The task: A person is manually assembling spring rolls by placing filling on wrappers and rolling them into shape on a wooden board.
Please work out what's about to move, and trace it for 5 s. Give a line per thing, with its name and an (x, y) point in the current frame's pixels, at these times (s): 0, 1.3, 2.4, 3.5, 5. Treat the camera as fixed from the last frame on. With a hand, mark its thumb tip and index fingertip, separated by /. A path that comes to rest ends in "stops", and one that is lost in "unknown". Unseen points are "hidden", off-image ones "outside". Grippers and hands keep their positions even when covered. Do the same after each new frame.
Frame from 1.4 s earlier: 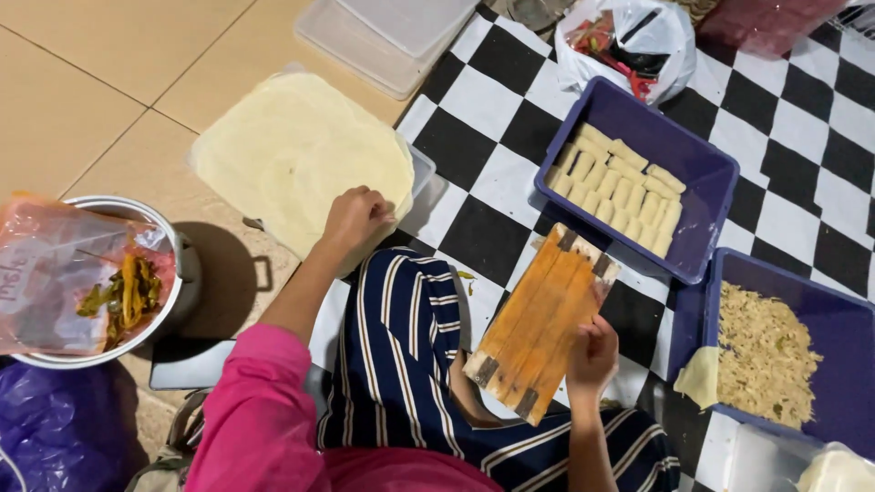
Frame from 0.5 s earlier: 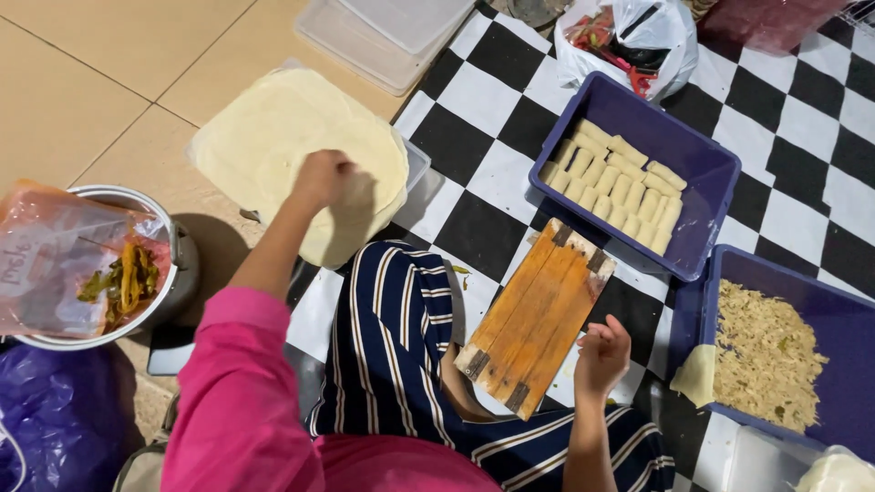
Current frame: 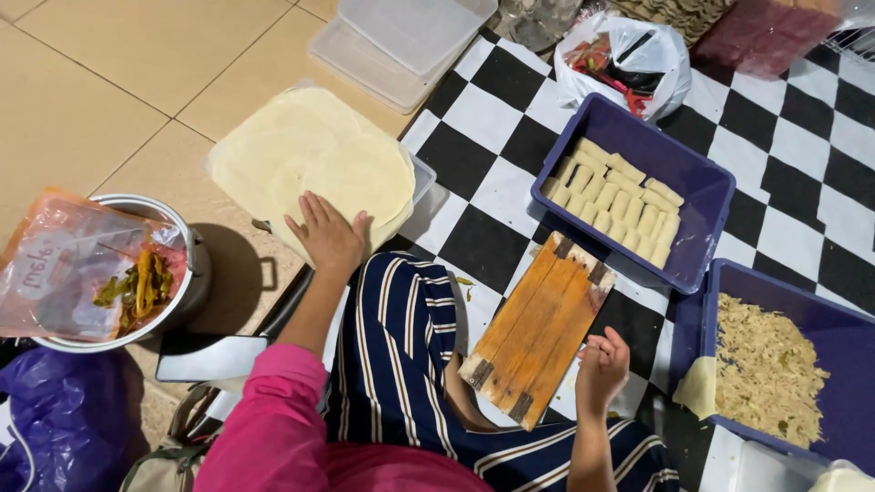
thin round wrapper (spring roll): (355, 178) (355, 178) (351, 177) (368, 168) (465, 177)
left hand: (362, 210)/(315, 196) (367, 185)/(337, 174) (347, 222)/(346, 215) (362, 165)/(345, 163) (444, 150)/(444, 160)
right hand: (595, 343)/(608, 330) (597, 347)/(609, 331) (593, 345)/(599, 333) (590, 350)/(599, 338) (531, 293)/(555, 272)

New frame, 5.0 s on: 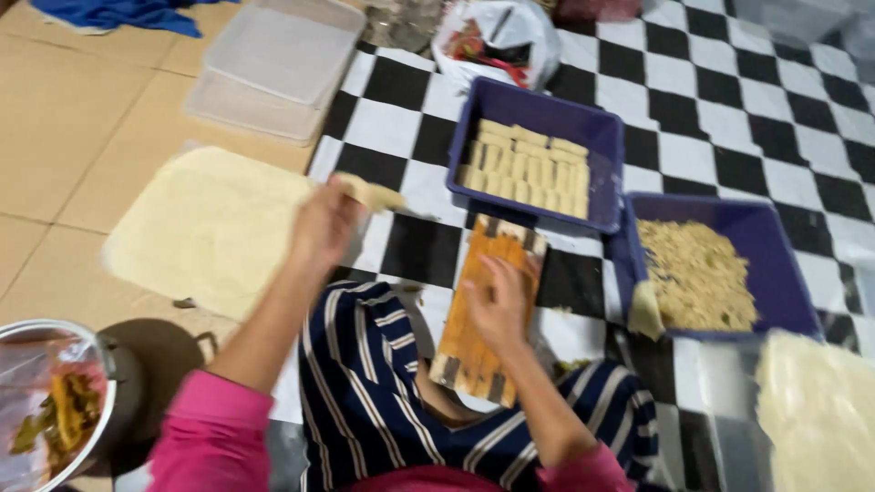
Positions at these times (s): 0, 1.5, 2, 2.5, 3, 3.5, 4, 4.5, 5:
thin round wrapper (spring roll): (366, 195) (516, 326) (520, 308) (515, 274) (494, 268) (492, 273) (489, 284) stops
left hand: (335, 177)/(337, 187) (491, 324)/(486, 308) (487, 303)/(491, 296) (480, 264)/(485, 260) (458, 274)/(463, 268) (470, 329)/(459, 273) (442, 286)/(440, 276) (436, 278)/(432, 275) (441, 276)/(438, 274)
right hand: (466, 283)/(481, 257) (544, 344)/(536, 296) (569, 323)/(565, 304) (556, 284)/(551, 273) (523, 304)/(515, 291) (502, 334)/(510, 298) (681, 230)/(678, 223) (668, 239)/(663, 230) (675, 227)/(665, 225)

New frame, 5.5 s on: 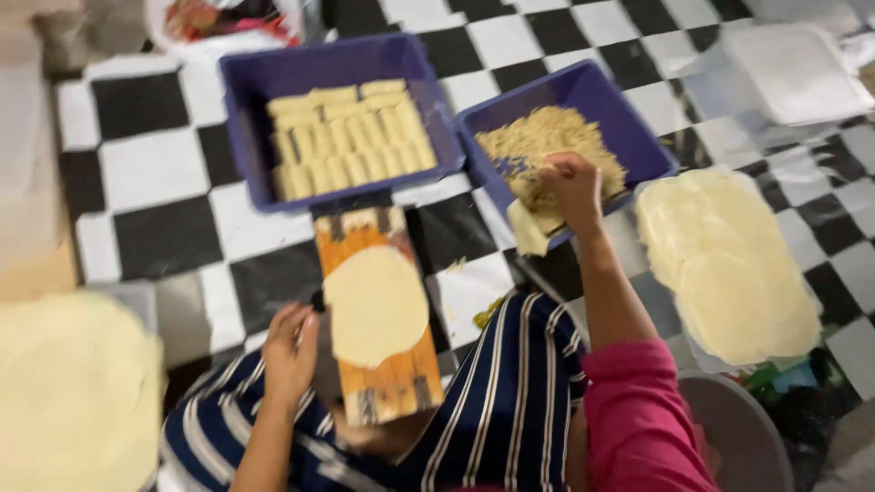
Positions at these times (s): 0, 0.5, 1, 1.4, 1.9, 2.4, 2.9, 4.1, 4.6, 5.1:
pinch of shredded filling: (543, 168) (366, 335) (374, 325) (368, 328) (379, 326) (380, 333) stops
left hand: (313, 324)/(309, 313) (362, 342)/(357, 330) (363, 342)/(360, 337) (350, 347)/(349, 345) (365, 333)/(372, 311) (370, 336)/(366, 330) (361, 333)/(361, 332) (353, 345)/(357, 333) (373, 365)/(372, 366) (383, 359)/(370, 358)
right hand: (543, 176)/(546, 163) (375, 337)/(365, 330) (388, 329)/(385, 327) (387, 338)/(382, 337) (387, 336)/(380, 320) (389, 326)/(383, 324) (377, 329)/(374, 329) (382, 342)/(371, 325) (405, 338)/(401, 334) (392, 353)/(398, 348)

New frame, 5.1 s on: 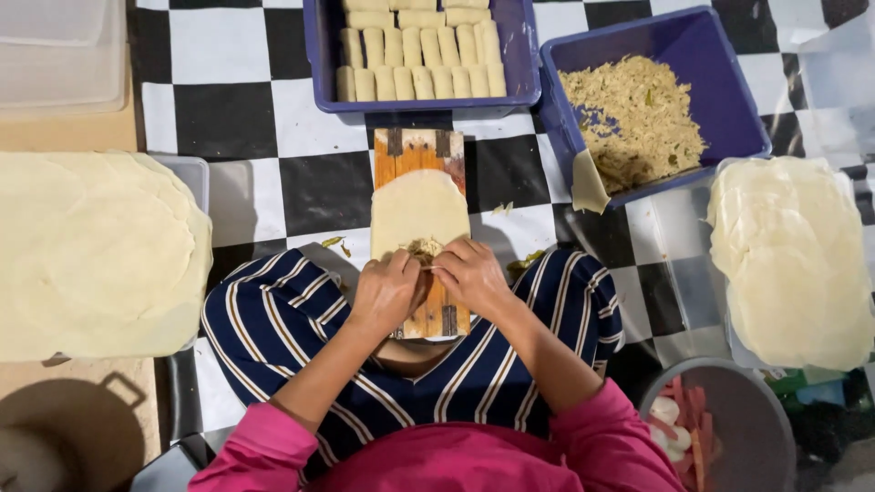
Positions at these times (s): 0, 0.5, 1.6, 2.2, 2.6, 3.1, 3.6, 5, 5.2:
left hand: (423, 274)/(411, 269) (406, 263)/(407, 261) (439, 282)/(430, 240) (445, 278)/(438, 242) (438, 261)/(444, 240) (421, 258)/(426, 231) (427, 263)/(423, 232) (420, 254)/(412, 248) (419, 254)/(412, 239)
right hand: (432, 269)/(438, 266) (436, 260)/(437, 259) (436, 241)/(443, 221) (444, 234)/(443, 222) (450, 295)/(453, 271) (433, 303)/(449, 267) (452, 300)/(461, 270) (406, 210)/(410, 186) (408, 211)/(412, 187)

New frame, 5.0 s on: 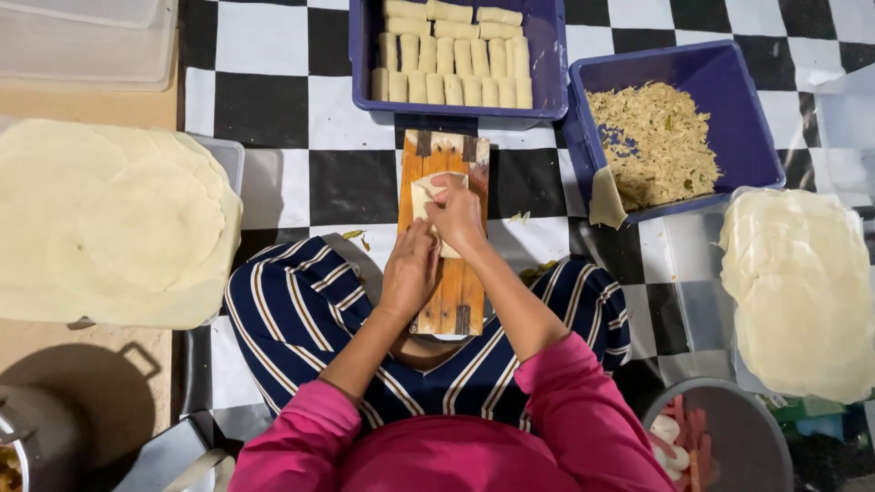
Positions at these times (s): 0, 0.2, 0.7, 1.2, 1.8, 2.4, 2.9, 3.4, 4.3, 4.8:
thin round wrapper (spring roll): (436, 212) (435, 212) (436, 209) (440, 214) (440, 212) (438, 203) (445, 187) (443, 170) (444, 203) (430, 215)
left hand: (438, 250)/(431, 244) (437, 251)/(431, 236) (449, 254)/(432, 240) (439, 263)/(424, 229) (430, 247)/(429, 241) (427, 237)/(423, 214) (440, 210)/(431, 196) (425, 159)/(426, 143) (435, 222)/(428, 167) (395, 172)/(396, 149)
right hand: (427, 209)/(432, 186) (428, 209)/(434, 187) (428, 213)/(433, 203) (459, 256)/(461, 242) (452, 244)/(454, 239) (442, 235)/(448, 212) (451, 193)/(456, 195) (456, 161)/(455, 155) (444, 210)/(457, 175) (442, 224)/(431, 208)

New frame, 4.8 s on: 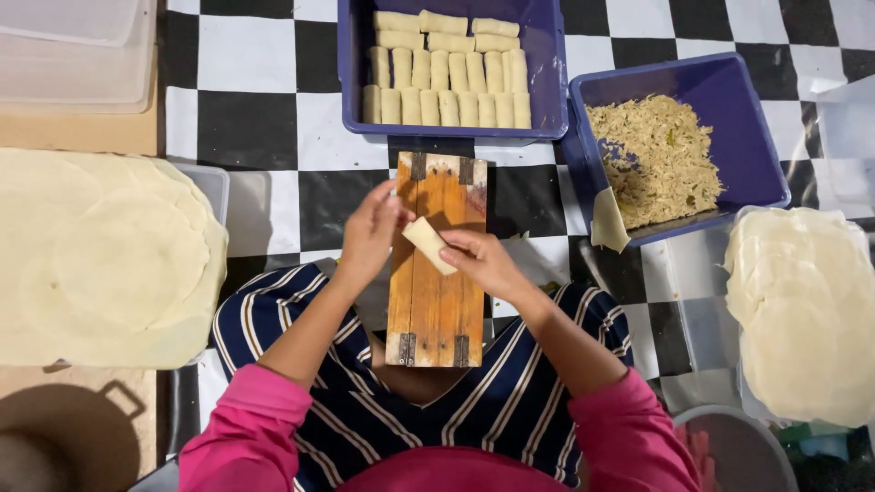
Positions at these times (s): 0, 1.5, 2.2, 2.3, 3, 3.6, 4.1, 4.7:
thin round wrapper (spring roll): (431, 246) (426, 70) (476, 62) (479, 62) (494, 59) stops
thin round wrapper: (131, 256) (131, 256) (131, 256) (131, 256) (131, 256) (131, 256) (131, 256) (159, 242)
left hand: (395, 203)/(396, 179) (427, 66)/(420, 64) (483, 67)/(474, 76) (481, 67)/(472, 53) (333, 223)/(328, 200) (126, 278)/(65, 294) (213, 263)/(197, 258) (139, 251)/(142, 263)
right hand: (443, 255)/(432, 238) (478, 248)/(492, 215) (481, 243)/(490, 213) (479, 244)/(487, 213) (500, 237)/(508, 214) (477, 265)/(471, 250) stops

